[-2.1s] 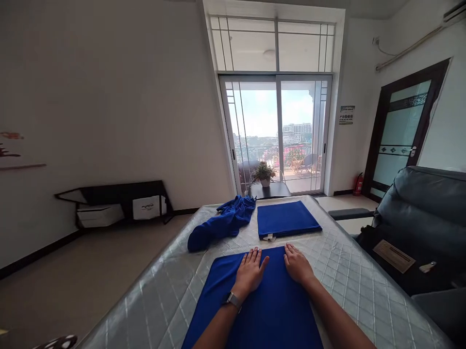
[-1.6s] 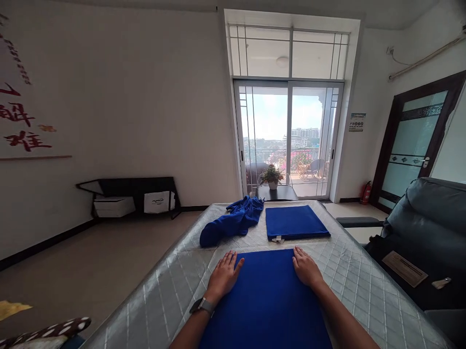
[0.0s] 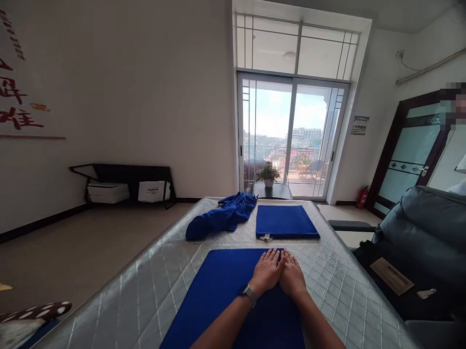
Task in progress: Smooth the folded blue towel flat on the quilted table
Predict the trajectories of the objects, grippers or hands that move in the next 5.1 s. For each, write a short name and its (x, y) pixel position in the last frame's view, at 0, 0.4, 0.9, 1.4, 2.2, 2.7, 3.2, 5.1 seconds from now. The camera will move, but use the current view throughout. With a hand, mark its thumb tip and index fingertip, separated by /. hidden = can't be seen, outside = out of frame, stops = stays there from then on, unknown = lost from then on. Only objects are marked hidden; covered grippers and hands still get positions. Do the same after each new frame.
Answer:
left hand: (283, 264)/(283, 254) (269, 263)/(266, 250) (249, 260)/(245, 249) (224, 262)/(220, 250) (224, 262)/(218, 250) (224, 264)/(218, 250) (238, 267)/(233, 252) (213, 292)/(210, 270)

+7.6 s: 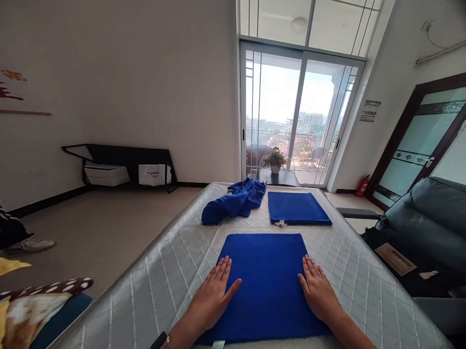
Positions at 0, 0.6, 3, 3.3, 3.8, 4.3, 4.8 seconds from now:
left hand: (239, 283)/(232, 261) (241, 282)/(231, 261) (249, 335)/(247, 296) (311, 299)/(307, 266) (263, 279)/(258, 257) (229, 262)/(219, 250) (245, 273)/(240, 253)
right hand: (299, 276)/(303, 260) (304, 306)/(308, 283) (297, 274)/(303, 258) (300, 278)/(299, 262) (300, 275)/(303, 258) (300, 274)/(303, 258) (304, 270)/(303, 257)

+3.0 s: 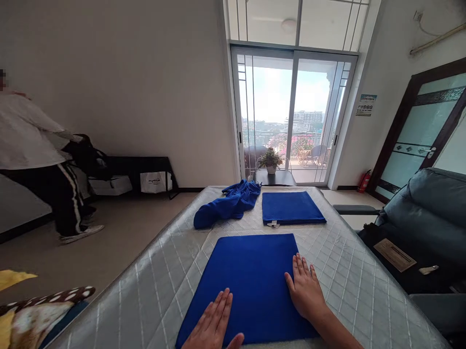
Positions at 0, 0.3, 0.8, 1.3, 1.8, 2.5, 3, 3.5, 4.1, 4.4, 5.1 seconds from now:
left hand: (233, 340)/(232, 300) (297, 300)/(294, 267) (251, 281)/(247, 258) (218, 266)/(209, 253) (232, 275)/(229, 256) (232, 275)/(228, 256) (252, 272)/(248, 253) (286, 262)/(281, 247) (234, 258)/(226, 244) stops
right hand: (286, 275)/(293, 258) (289, 279)/(289, 262) (289, 276)/(294, 259) (289, 275)/(293, 258) (292, 270)/(294, 258) (286, 257)/(291, 243) stops

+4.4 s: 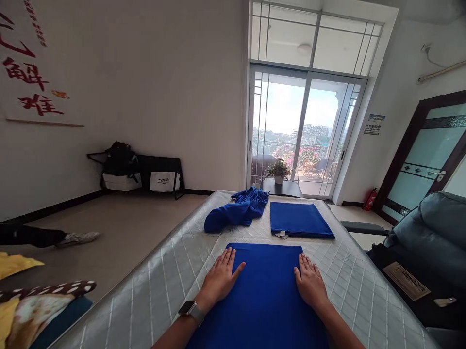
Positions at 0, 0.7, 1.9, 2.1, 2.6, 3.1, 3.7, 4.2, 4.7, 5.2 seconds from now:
left hand: (244, 265)/(234, 251) (244, 266)/(234, 251) (302, 262)/(296, 250) (286, 262)/(279, 249) (248, 256)/(240, 243) (246, 254)/(237, 243) (246, 256)/(237, 243) (288, 260)/(282, 247) (277, 258)/(272, 246) (241, 257)/(233, 245)
right hand: (296, 270)/(300, 256) (293, 260)/(298, 248) (296, 258)/(296, 247) (295, 257)/(297, 246) (296, 257)/(297, 246) (296, 257)/(297, 246) (294, 265)/(298, 253) stops

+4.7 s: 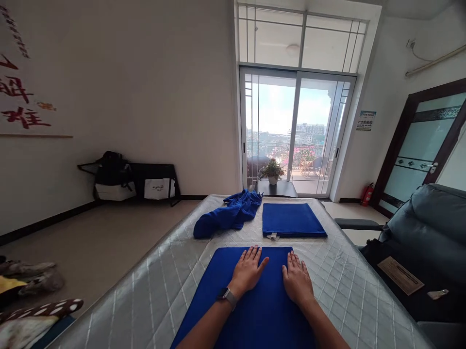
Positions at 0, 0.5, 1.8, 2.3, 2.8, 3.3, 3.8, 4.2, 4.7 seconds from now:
left hand: (266, 261)/(262, 249) (230, 262)/(222, 250) (227, 263)/(222, 250) (292, 288)/(289, 269) (231, 284)/(224, 263) (227, 283)/(217, 264) (225, 284)/(214, 265) (222, 284)/(215, 264) (289, 312)/(288, 283)

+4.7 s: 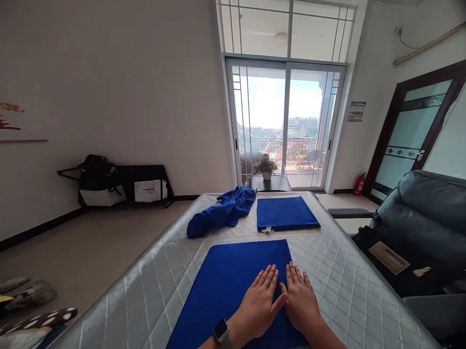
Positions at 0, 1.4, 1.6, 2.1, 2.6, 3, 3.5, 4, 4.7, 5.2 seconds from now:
left hand: (283, 301)/(282, 274) (217, 289)/(212, 267) (245, 305)/(246, 275) (278, 308)/(278, 277) (212, 305)/(211, 279) (213, 304)/(211, 279) (212, 296)/(209, 274) (294, 328)/(295, 290) (210, 345)/(210, 305) (209, 344)/(207, 305)
right hand: (282, 287)/(286, 268) (279, 293)/(288, 272) (279, 293)/(287, 273) (281, 295)/(287, 274) (281, 294)/(288, 273) (286, 299)/(290, 278) (283, 319)/(291, 292) (287, 321)/(290, 295) (284, 321)/(293, 294) (276, 281)/(284, 263)

